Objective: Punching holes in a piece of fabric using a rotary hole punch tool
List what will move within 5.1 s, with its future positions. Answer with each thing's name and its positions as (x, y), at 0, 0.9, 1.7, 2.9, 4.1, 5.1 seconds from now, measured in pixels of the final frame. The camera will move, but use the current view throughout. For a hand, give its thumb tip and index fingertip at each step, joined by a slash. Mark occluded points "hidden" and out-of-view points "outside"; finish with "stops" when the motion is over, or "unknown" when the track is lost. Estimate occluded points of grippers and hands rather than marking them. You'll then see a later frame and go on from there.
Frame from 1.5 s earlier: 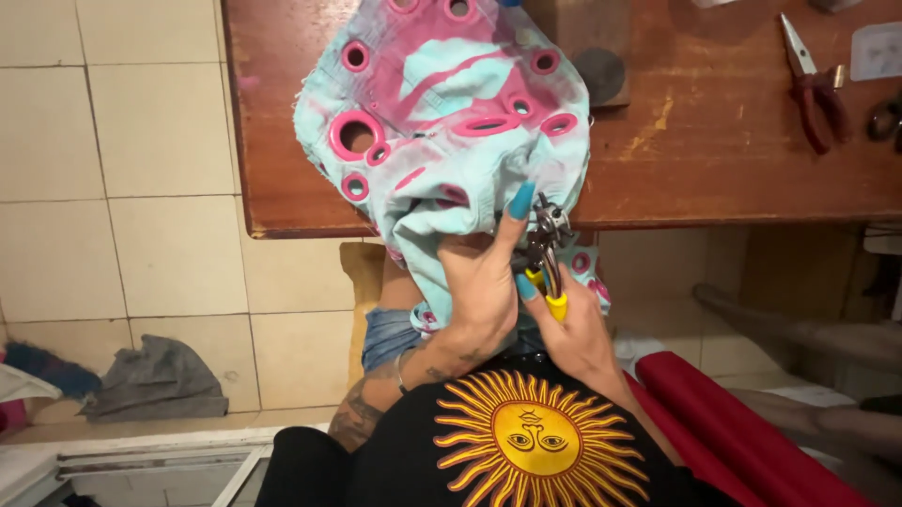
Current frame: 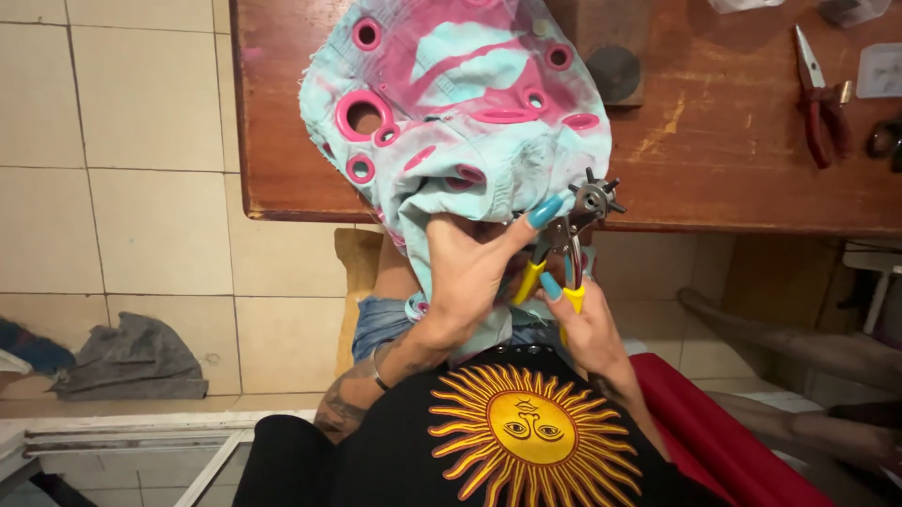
light blue and pink fabric with grommets: (462, 144) (466, 139) (468, 137) (472, 139) (497, 156) (482, 139)
rotary hole punch with yellow handles: (569, 239) (566, 240) (561, 252) (562, 243) (583, 312) (557, 252)
left hand: (535, 231)/(513, 199) (564, 216)/(529, 178) (557, 206)/(492, 168) (537, 217)/(479, 200) (558, 210)/(531, 189) (519, 182)/(519, 180)
right hand: (542, 286)/(529, 278) (536, 288)/(529, 287) (523, 277)/(527, 298) (545, 281)/(534, 281) (568, 353)/(547, 338) (542, 295)/(534, 294)

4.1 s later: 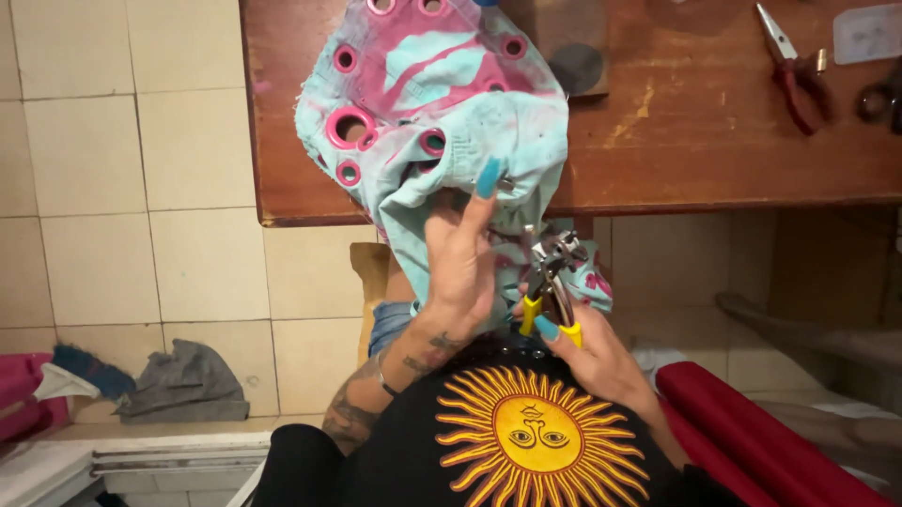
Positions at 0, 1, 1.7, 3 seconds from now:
light blue and pink fabric with grommets: (444, 138) (429, 125) (417, 123) (411, 143)
rotary hole punch with yellow handles: (551, 283) (523, 229) (521, 211) (509, 231)
left hand: (500, 180)/(483, 167) (463, 158)/(470, 160) (485, 171)/(456, 162) (475, 204)/(436, 189)
right hand: (536, 322)/(520, 312) (510, 269)/(507, 271) (508, 254)/(507, 254) (505, 258)/(497, 243)

